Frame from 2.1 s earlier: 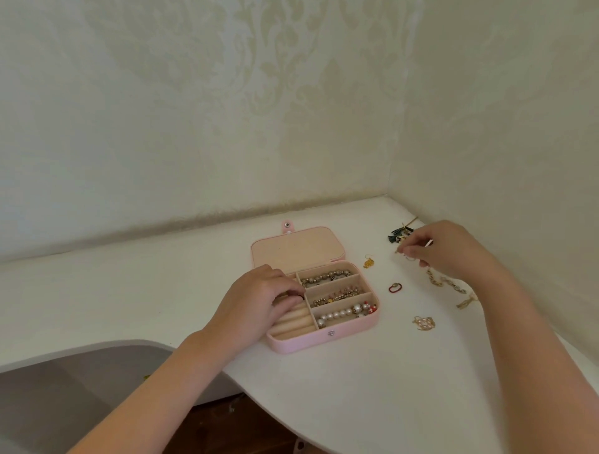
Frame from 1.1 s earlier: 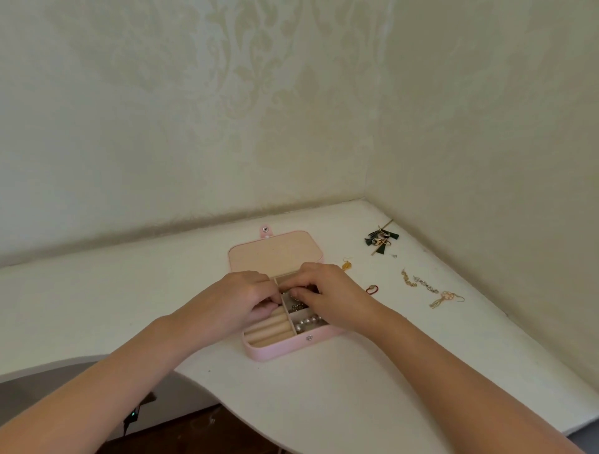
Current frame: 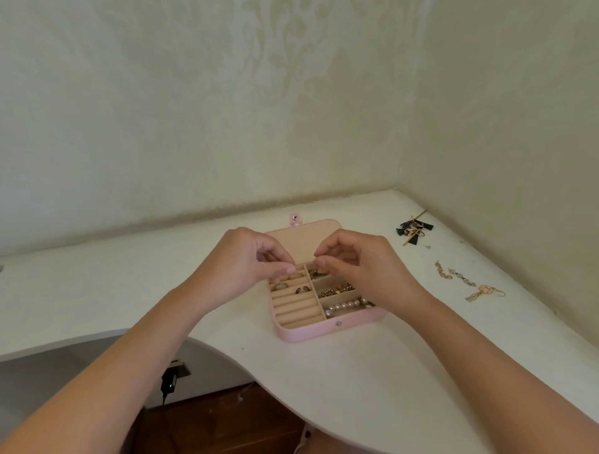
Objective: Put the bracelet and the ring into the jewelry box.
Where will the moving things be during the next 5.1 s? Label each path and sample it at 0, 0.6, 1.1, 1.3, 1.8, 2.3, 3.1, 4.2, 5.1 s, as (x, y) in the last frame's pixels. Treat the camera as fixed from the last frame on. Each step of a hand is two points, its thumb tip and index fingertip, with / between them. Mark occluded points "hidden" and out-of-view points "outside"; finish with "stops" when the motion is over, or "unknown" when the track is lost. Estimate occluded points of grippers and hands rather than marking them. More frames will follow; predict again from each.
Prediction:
pink jewelry box: (318, 288) (318, 288) (318, 288) (318, 288) (318, 282) (296, 280) (298, 279) (298, 280) (292, 280)
thin silver ring: (295, 267) (286, 300) (281, 305) (283, 304) (283, 304) (283, 304) (283, 304) hidden hidden
red ring: hidden hidden hidden hidden hidden hidden (403, 279) (368, 283) (281, 281)
left hand: (296, 271)/(294, 268) (288, 294)/(283, 301) (281, 304)/(294, 297) (249, 264)/(260, 266) (280, 273)/(273, 289) (264, 270)/(254, 281) (267, 272)/(260, 282) (268, 289)/(274, 288) (283, 325)/(283, 304)
right hand: (317, 261)/(317, 258) (340, 260)/(336, 263) (346, 255)/(341, 258) (359, 247)/(353, 254) (374, 257)/(378, 280) (357, 266)/(329, 266) (405, 278)/(401, 273) (372, 283)/(357, 280) (287, 283)/(276, 277)

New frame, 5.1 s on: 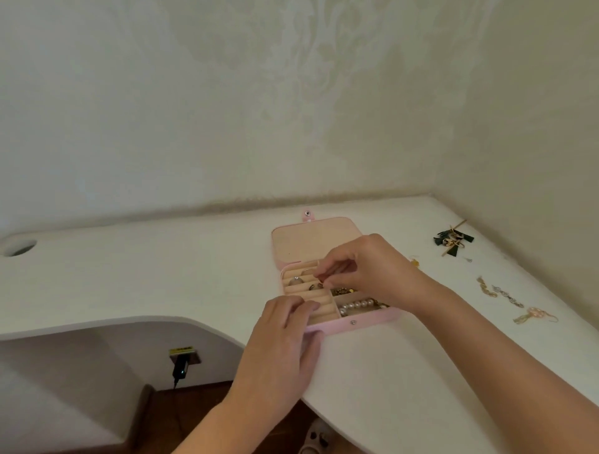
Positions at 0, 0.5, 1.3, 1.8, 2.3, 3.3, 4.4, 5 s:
red ring: (319, 284) (316, 293) hidden hidden hidden hidden (324, 305) (320, 304)
left hand: (320, 330)/(318, 308) (328, 328)/(321, 309) (326, 327)/(322, 313) (326, 331)/(318, 313) (325, 333)/(320, 312) (319, 341)/(318, 314) (332, 321)/(319, 294) (314, 293)/(310, 297)
right hand: (324, 286)/(314, 279) (321, 293)/(314, 291) (324, 289)/(317, 295) (324, 293)/(318, 296) (328, 295)/(320, 296) (325, 293)/(321, 294) (328, 296)/(323, 299) (327, 298)/(329, 301)

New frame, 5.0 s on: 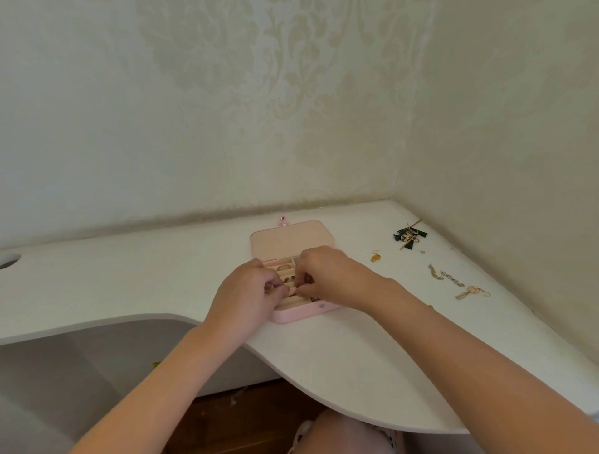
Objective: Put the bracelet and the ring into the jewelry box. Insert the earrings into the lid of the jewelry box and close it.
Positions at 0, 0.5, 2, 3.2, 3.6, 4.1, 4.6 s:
pink jewelry box: (302, 275) (300, 276) (304, 274) (323, 264) stops
red ring: (294, 293) hidden (306, 282) stops
chain-link earring: (435, 273) (435, 273) (435, 273) (435, 273) (435, 273) (428, 267) (417, 241)
chain-link earring: (452, 279) (452, 279) (452, 279) (452, 279) (450, 279) (437, 269) (437, 269)
gold tassel earring: (472, 292) (472, 292) hidden (470, 292) (457, 287) (441, 275) (441, 275)
left hand: (287, 282)/(284, 287) (287, 298)/(293, 295) (285, 291)/(286, 279) (322, 265)/(314, 246) (293, 222)/(291, 217) (285, 225)/(286, 217) (283, 222)/(286, 216)
right hand: (299, 287)/(302, 290) (299, 293)/(296, 289) (404, 291)/(395, 286) (489, 301)/(462, 283) (466, 295)/(444, 271) (428, 270)/(428, 263) (420, 240)/(418, 239)

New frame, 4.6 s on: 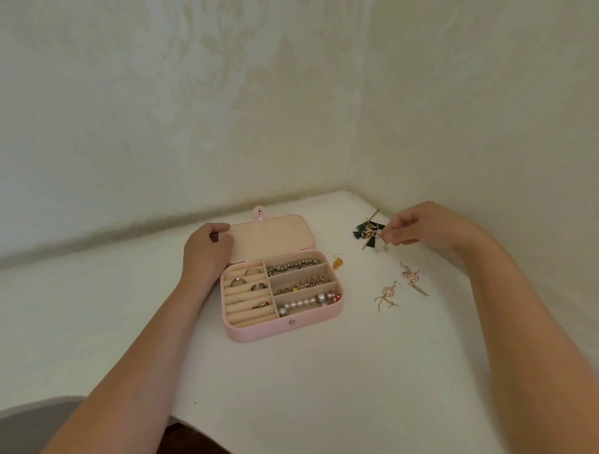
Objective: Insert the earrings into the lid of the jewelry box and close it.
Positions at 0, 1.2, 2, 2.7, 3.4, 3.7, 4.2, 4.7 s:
pink jewelry box: (278, 282) (276, 281) (276, 281) (276, 281) (276, 281) (276, 281) (276, 281) (269, 296)
chain-link earring: (384, 242) (224, 215) (233, 226) (228, 225) (231, 222) (226, 219) (210, 211) (212, 230)
left hand: (223, 232)/(226, 223) (223, 203)/(235, 207) (231, 214)/(238, 216) (234, 208)/(239, 217) (229, 210)/(245, 217) (227, 208)/(242, 216) (205, 206)/(211, 207) (213, 224)/(218, 227)
right hand: (385, 240)/(383, 238) (229, 200)/(225, 203) (236, 205)/(234, 207) (229, 199)/(237, 212) (232, 212)/(232, 210) (230, 206)/(229, 210) (286, 202)/(288, 203) (292, 223)/(290, 224)

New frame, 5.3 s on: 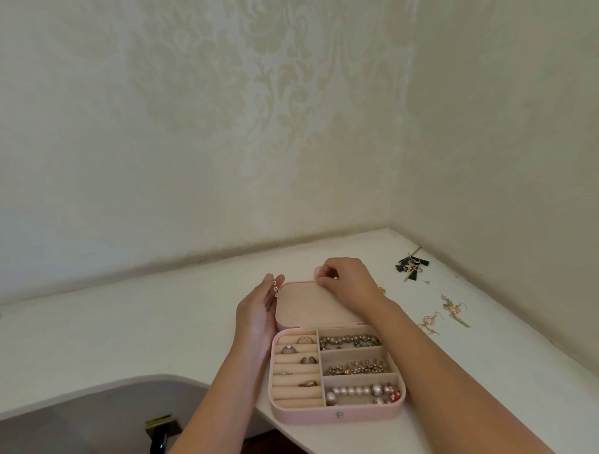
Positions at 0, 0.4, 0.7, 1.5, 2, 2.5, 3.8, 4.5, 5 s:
pink jewelry box: (331, 352) (331, 352) (331, 353) (338, 351) (338, 349) (338, 350) (321, 356) stops
chain-link earring: (275, 286) (273, 285) (273, 285) (282, 283) (292, 288) (287, 288) (289, 326) stops
left hand: (275, 277)/(279, 280) (274, 276)/(278, 277) (273, 276)/(279, 278) (291, 273)/(293, 277) (292, 277)/(294, 276) (287, 276)/(289, 277) (279, 317)/(277, 306) stops
right hand: (321, 279)/(319, 281) (322, 278)/(319, 282) (323, 277)/(320, 284) (329, 252)/(326, 255) (327, 254)/(325, 255) (326, 255)/(324, 257) (283, 304)/(278, 304) stops

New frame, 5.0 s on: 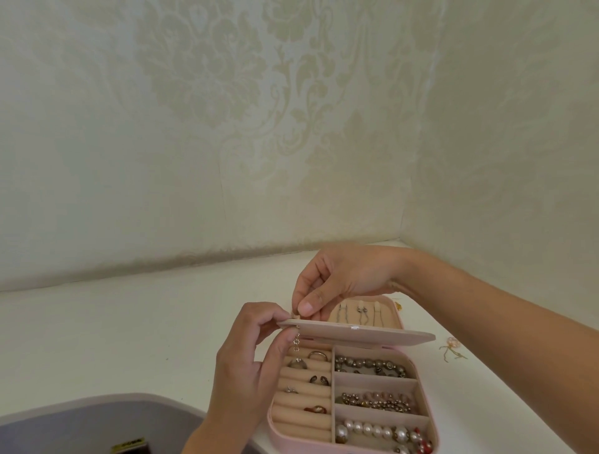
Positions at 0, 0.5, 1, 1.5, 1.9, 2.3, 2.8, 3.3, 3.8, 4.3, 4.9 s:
pink jewelry box: (352, 380) (351, 380) (350, 380) (350, 382) (350, 383) (364, 382) (361, 375) (359, 366) (356, 364) (357, 364) (362, 363)
chain-link earring: (297, 342) (297, 341) (297, 339) (298, 338) (299, 330) (306, 315) (302, 299) stops
chain-link earring: hidden hidden hidden hidden hidden (475, 325) (475, 325) (473, 326) (460, 290) (418, 259) (331, 280)
left hand: (292, 327)/(293, 314) (291, 327)/(294, 316) (292, 327)/(295, 314) (291, 327)/(294, 315) (295, 319)/(289, 310) (302, 300)/(309, 297) (300, 295)/(305, 284) (304, 278)/(310, 277) (318, 266)/(321, 270) (312, 263)/(318, 251) (324, 268)/(330, 264)
right hand: (301, 311)/(293, 314) (299, 313)/(294, 315) (299, 313)/(294, 316) (291, 311)/(297, 322) (285, 303)/(306, 312) (380, 239)/(376, 251) (508, 306)/(487, 304) (458, 321)/(473, 317) (458, 288)/(467, 289) (415, 261)/(409, 248) (328, 267)/(326, 265)

